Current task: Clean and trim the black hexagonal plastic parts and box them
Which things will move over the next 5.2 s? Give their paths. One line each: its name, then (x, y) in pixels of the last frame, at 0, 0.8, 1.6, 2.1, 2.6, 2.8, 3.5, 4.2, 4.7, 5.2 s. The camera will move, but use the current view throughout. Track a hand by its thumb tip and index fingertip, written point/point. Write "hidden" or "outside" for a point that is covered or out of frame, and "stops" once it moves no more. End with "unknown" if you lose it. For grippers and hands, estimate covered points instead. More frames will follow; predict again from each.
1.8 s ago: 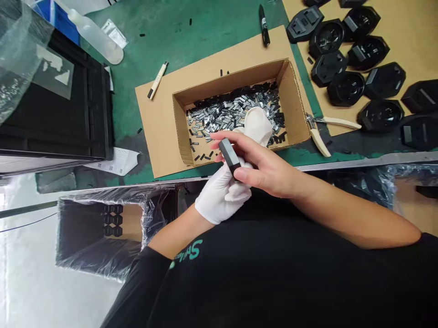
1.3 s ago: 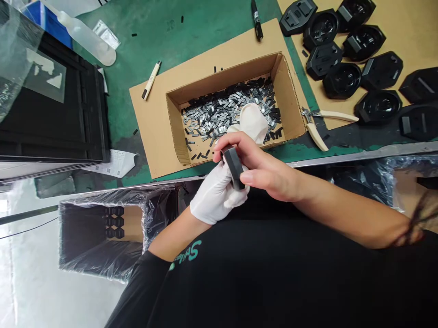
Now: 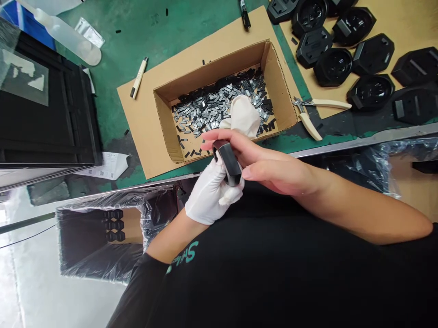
black hexagonal plastic part: (229, 162) (227, 165) (228, 164) (235, 168) (230, 160) (230, 159) (234, 160) (240, 167) (234, 163) (232, 159)
left hand: (245, 161)/(228, 172) (244, 157)/(225, 167) (243, 168)/(230, 171) (248, 159)/(233, 163) (237, 156)/(229, 160) (241, 155)/(229, 168) (242, 156)/(232, 165) unknown
right hand: (241, 182)/(204, 140) (229, 173)/(205, 149) (223, 193)/(201, 144) (233, 156)/(220, 161) (231, 192)/(216, 142) (231, 172)/(217, 144) (242, 173)/(219, 135) (237, 181)/(221, 160) (239, 162)/(211, 144) (243, 177)/(210, 134)

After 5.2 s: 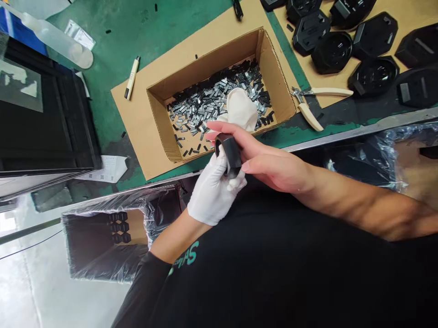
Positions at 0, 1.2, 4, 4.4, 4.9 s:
black hexagonal plastic part: (229, 155) (231, 165) outside outside outside
left hand: (226, 148)/(229, 159) (235, 157)/(229, 165) unknown
right hand: (241, 173)/(205, 130) (235, 180)/(211, 151) outside outside outside

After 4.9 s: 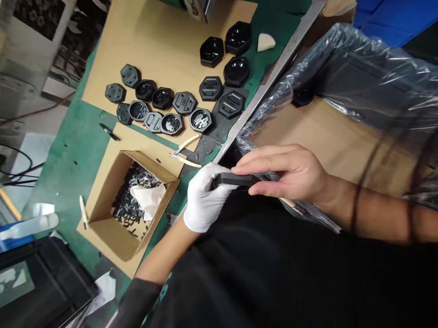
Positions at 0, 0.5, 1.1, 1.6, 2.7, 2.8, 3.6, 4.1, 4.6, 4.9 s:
black hexagonal plastic part: (237, 180) (210, 183) (231, 176) (290, 110) hidden hidden hidden hidden hidden hidden
black hexagonal plastic part: hidden hidden hidden hidden (85, 189) (103, 242) (100, 280) (109, 263) (114, 252) (113, 249)
left hand: (237, 180)/(233, 180) (212, 183)/(206, 182) (224, 180)/(221, 174) (210, 175)/(212, 175) unknown
right hand: (244, 195)/(229, 177) (211, 191)/(193, 183) (237, 174)/(232, 161) (296, 83)/(297, 84) (114, 179)/(69, 166) (136, 235)/(101, 231) (85, 309)/(87, 298) (136, 282)/(97, 253) (148, 263)/(109, 228) (148, 258)/(106, 226)

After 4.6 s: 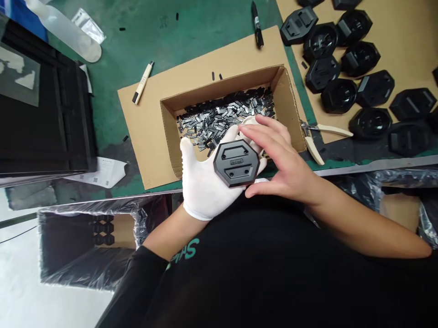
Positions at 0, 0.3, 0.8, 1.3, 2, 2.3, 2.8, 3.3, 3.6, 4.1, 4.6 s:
black hexagonal plastic part: (236, 163) (240, 160) (242, 158) (243, 151) (243, 154) (246, 160) (248, 162) (252, 161) (238, 170) (238, 170) (263, 178)
right hand: (243, 205)/(238, 130) (247, 200)/(245, 126) (247, 197)/(242, 132) (243, 185)/(242, 126) (237, 190)/(232, 134) (242, 197)/(241, 140) (244, 201)/(239, 144) (261, 200)/(249, 143) (232, 184)/(224, 151) (229, 197)/(226, 165) (289, 169)/(280, 154)

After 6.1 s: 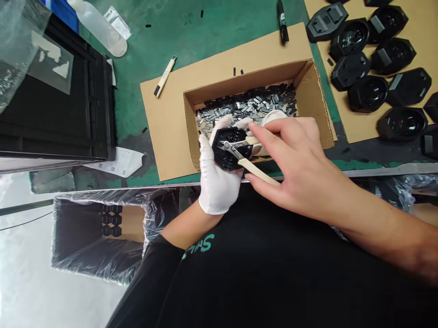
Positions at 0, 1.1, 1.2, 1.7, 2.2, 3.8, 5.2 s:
black hexagonal plastic part: (231, 149) (237, 151) (239, 153) (232, 154) (218, 163) (240, 147) (259, 157)
cream-handled cutting pliers: (241, 153) (336, 127) (336, 132) stops
white wiping cloth: (272, 120) (272, 120) (272, 120) (272, 130) (225, 144) (244, 103) (244, 103)
left hand: (200, 131)/(230, 121) (224, 130)/(241, 129) (231, 135)/(246, 129) (210, 130)/(236, 129) (201, 122)/(234, 116) (234, 139)/(248, 141) (243, 154)/(256, 151)
right hand: (249, 173)/(242, 128) (327, 130)/(332, 111) (325, 130)/(356, 87) (280, 139)/(280, 124) (244, 165)/(220, 167) (246, 167)/(222, 127) (277, 175)/(255, 135)

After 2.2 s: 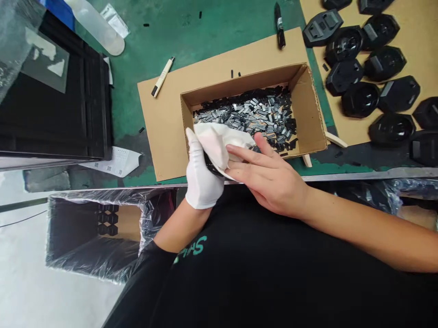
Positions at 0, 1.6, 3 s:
black hexagonal plastic part: (214, 164) (234, 149) (253, 159)
white wiping cloth: (220, 146) (240, 104) (240, 104)
left hand: (197, 124)/(229, 118) (229, 141)/(243, 143) (238, 155)/(251, 153)
right hand: (238, 167)/(215, 169) (239, 170)/(216, 129) (267, 179)/(249, 138)

